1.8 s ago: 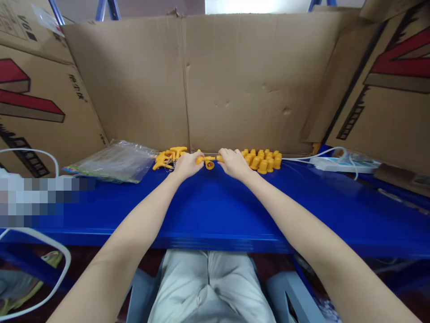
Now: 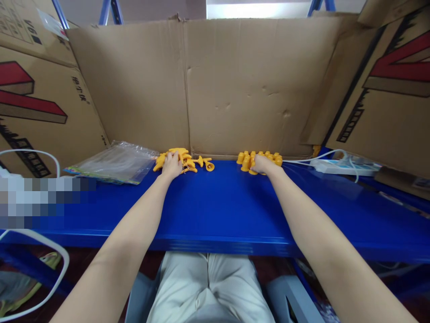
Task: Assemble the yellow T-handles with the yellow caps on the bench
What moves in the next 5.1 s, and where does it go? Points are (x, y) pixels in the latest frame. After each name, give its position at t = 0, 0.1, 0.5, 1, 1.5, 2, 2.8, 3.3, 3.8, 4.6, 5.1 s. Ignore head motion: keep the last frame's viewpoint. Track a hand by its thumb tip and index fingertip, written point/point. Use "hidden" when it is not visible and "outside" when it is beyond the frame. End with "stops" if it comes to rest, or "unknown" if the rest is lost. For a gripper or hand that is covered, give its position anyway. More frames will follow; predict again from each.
yellow T-handle corkscrew: (208, 160) (208, 160) (208, 160) (207, 161) (221, 164) (203, 155) (205, 162) (204, 163) (199, 161) (192, 168) (192, 168)
yellow bell-shaped cap: (210, 166) (210, 166) (210, 166) (211, 165) (233, 167) (220, 157) (222, 165) (223, 165) (222, 164) hidden hidden
left hand: (180, 160)/(178, 151) (182, 160)/(179, 152) (184, 162)/(182, 154) (188, 162)/(187, 153) (189, 161)/(187, 150) (202, 159)/(206, 152) (204, 166)/(208, 160) (203, 167)/(206, 161) (197, 162)/(199, 159) (177, 161)/(177, 153) (175, 155)/(176, 154)

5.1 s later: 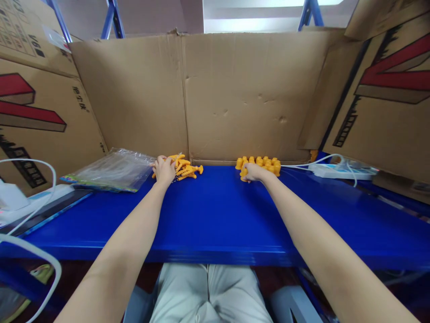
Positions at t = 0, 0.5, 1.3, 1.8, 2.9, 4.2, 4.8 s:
yellow bell-shaped cap: hidden (244, 171) (227, 179) (225, 178) stops
yellow T-handle corkscrew: (162, 161) (174, 155) (200, 176) stops
left hand: (174, 161)/(174, 161) (178, 155)/(179, 153) (196, 179)/(198, 172) (196, 178)/(197, 169) (201, 182)/(202, 180) stops

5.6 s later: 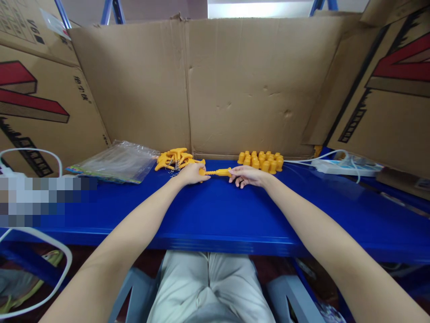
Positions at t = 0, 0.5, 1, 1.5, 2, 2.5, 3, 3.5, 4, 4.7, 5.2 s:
yellow bell-shaped cap: (224, 172) (224, 173) (224, 173) (224, 173) (225, 172) (225, 173) (225, 173) (225, 173) (225, 173) (225, 167) (235, 167)
yellow T-handle corkscrew: (203, 172) (203, 173) (203, 173) (203, 173) (203, 172) (203, 172) (203, 173) (203, 173) (203, 172) (206, 163) (229, 162)
left hand: (210, 178)/(204, 175) (212, 178)/(204, 175) (211, 178)/(204, 175) (211, 178)/(204, 175) (212, 178)/(204, 175) (213, 179)/(204, 175) (213, 179)/(204, 175) (213, 179)/(205, 176) (213, 178)/(205, 174) (213, 175)/(209, 157) (210, 180)/(207, 172)
right hand: (226, 172)/(228, 174) (227, 169)/(229, 177) (227, 168)/(228, 179) (226, 173)/(227, 174) (226, 167)/(229, 177) (225, 165)/(229, 178) (225, 164)/(229, 179) (226, 164)/(229, 178) (226, 164)/(229, 177) (226, 164)/(222, 166) (233, 171)/(229, 168)

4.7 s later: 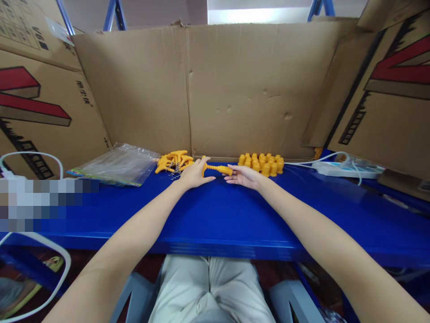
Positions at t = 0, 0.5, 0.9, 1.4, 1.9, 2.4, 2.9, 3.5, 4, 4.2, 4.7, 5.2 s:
yellow bell-shaped cap: (226, 170) (236, 170) (236, 168) (237, 167) (239, 167) (240, 167) (240, 167) hidden hidden hidden hidden hidden
yellow T-handle corkscrew: (206, 166) (229, 164) (229, 163) (231, 161) stops
yellow T-handle corkscrew: hidden hidden hidden hidden hidden (201, 174) (200, 172) (197, 156) (199, 166) (199, 166) (202, 171) (204, 173)
yellow bell-shaped cap: hidden hidden hidden hidden hidden hidden (249, 161) (232, 173) (228, 173) (225, 174) stops
left hand: (214, 177)/(209, 160) (211, 182)/(208, 174) (211, 182)/(208, 175) (211, 182)/(208, 176) (211, 182)/(209, 174) (202, 179)/(202, 175) (200, 177)/(202, 171) (199, 153)/(202, 148) (197, 159)/(199, 157) (196, 159)/(197, 157) (204, 166)/(206, 160) (201, 177)/(208, 168)
right hand: (227, 166)/(223, 168) (234, 173)/(230, 170) (234, 174)/(230, 172) (236, 171)/(231, 171) (237, 168)/(234, 164) (247, 166)/(243, 159) (249, 164)/(245, 161) (228, 175)/(230, 170) (232, 173)/(225, 172) (230, 176)/(222, 173) (223, 179)/(219, 172) (223, 180)/(218, 174)

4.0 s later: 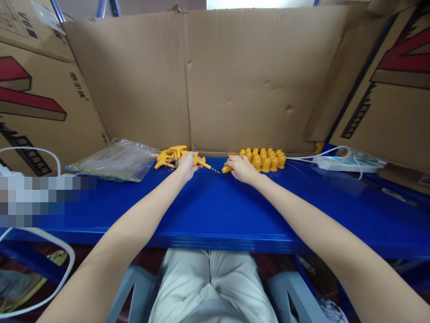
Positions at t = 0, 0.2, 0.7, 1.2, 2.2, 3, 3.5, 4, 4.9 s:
yellow T-handle corkscrew: (199, 161) (199, 161) (202, 167) (203, 168) stops
left hand: (196, 154)/(198, 152) (195, 154)/(197, 152) (203, 161)/(206, 155) (201, 173)/(207, 163) (203, 176)/(202, 173) (203, 177)/(203, 174) (204, 177)/(203, 173) stops
right hand: (232, 168)/(225, 167) (230, 171)/(222, 168) (223, 174)/(218, 167) (223, 175)/(218, 169) (224, 164)/(226, 169) (224, 161)/(227, 173) (224, 164)/(226, 175) (222, 170)/(224, 169) (223, 163)/(227, 176)

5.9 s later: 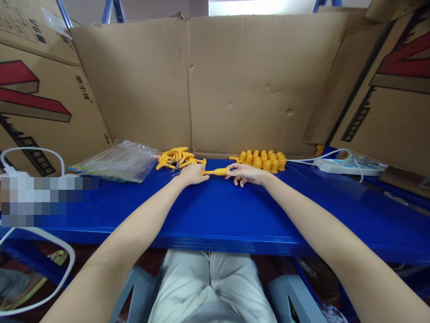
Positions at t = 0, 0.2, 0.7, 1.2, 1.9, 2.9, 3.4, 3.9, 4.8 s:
yellow T-handle corkscrew: (204, 172) (205, 173) (204, 173) (204, 173) (205, 173) (205, 173) (205, 173) (205, 173) (228, 146)
yellow bell-shaped cap: (221, 171) (221, 173) (222, 173) (221, 173) (221, 173) (222, 173) (222, 173) (221, 173) (242, 152)
left hand: (208, 177)/(203, 174) (208, 177)/(203, 175) (208, 178)/(203, 175) (209, 178)/(203, 175) (209, 178)/(203, 175) (209, 178)/(203, 175) (208, 178)/(203, 175) (208, 178)/(203, 175) (210, 174)/(208, 165)
right hand: (224, 174)/(226, 170) (223, 172)/(225, 173) (223, 166)/(228, 176) (223, 167)/(227, 176) (225, 168)/(226, 174) (224, 170)/(223, 173) (224, 169)/(224, 174) (223, 168)/(223, 174) (235, 156)/(235, 147)

